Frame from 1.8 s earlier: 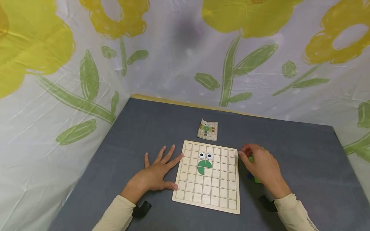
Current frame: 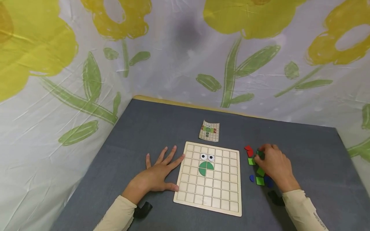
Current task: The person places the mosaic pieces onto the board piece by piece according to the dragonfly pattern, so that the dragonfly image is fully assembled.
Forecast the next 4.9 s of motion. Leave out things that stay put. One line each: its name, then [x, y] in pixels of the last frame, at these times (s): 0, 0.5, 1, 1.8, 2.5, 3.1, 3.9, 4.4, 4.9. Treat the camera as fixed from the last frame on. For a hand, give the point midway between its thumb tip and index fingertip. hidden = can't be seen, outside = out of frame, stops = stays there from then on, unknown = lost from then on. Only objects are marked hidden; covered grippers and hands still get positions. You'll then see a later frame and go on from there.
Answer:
dark green quarter-circle tile: [259, 153] [247, 155] [228, 164] [211, 176] [210, 176] [208, 173] stops
right hand: [252, 154] [242, 155] [223, 165] [207, 177] [208, 178] [205, 175] [212, 171] [233, 161] [246, 160]

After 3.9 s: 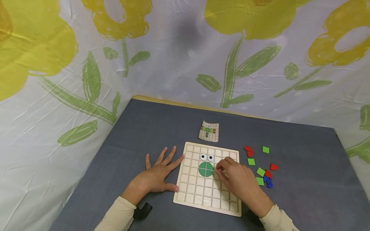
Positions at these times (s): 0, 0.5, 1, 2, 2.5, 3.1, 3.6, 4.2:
light green square tile: [251, 162] [251, 162] [251, 162] [250, 163] [244, 161] [215, 157] [199, 162] [195, 163]
right hand: [212, 171] [233, 162] [245, 161] [244, 163] [238, 162] [212, 159] [196, 161] [192, 162]

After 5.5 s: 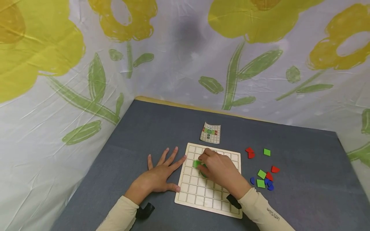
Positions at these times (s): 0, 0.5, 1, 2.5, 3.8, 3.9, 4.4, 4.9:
red quarter-circle tile: [251, 155] [252, 155] [253, 155] [239, 152] [189, 164] stops
right hand: [195, 164] [218, 157] [245, 155] [232, 154] [184, 164] stops

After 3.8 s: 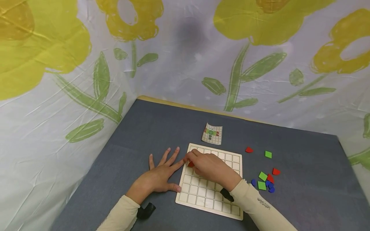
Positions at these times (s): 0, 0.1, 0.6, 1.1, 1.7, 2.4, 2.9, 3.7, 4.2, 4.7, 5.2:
light green square tile: [268, 155] [268, 155] [268, 155] [268, 155] [268, 155] [268, 155] [268, 154] [269, 153] [268, 154] [268, 153] [254, 151]
right hand: [186, 164] [185, 164] [185, 165] [187, 164] [206, 163] [232, 158] [249, 151] [259, 153] [260, 155] [259, 154] [246, 153]

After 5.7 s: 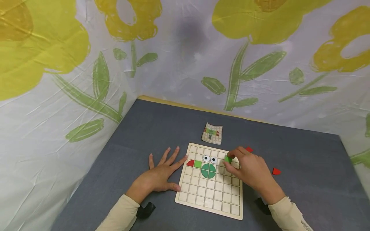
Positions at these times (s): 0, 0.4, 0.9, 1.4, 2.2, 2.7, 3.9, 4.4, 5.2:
light green square tile: [228, 159] [213, 166] [201, 169] [196, 170] stops
right hand: [222, 160] [207, 165] [195, 169] [191, 169] [190, 171] [191, 171] [193, 170] [216, 163] [261, 170]

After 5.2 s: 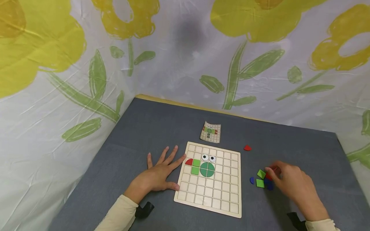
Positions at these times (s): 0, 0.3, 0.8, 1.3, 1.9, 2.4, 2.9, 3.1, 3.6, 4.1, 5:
red quarter-circle tile: [268, 176] [268, 176] [268, 175] [266, 172] [254, 167] [217, 162] [195, 165] [190, 168] stops
right hand: [259, 169] [265, 172] [260, 176] [258, 174] [248, 169] [214, 163] [192, 165] [186, 166] [184, 168] [182, 169] [188, 171]

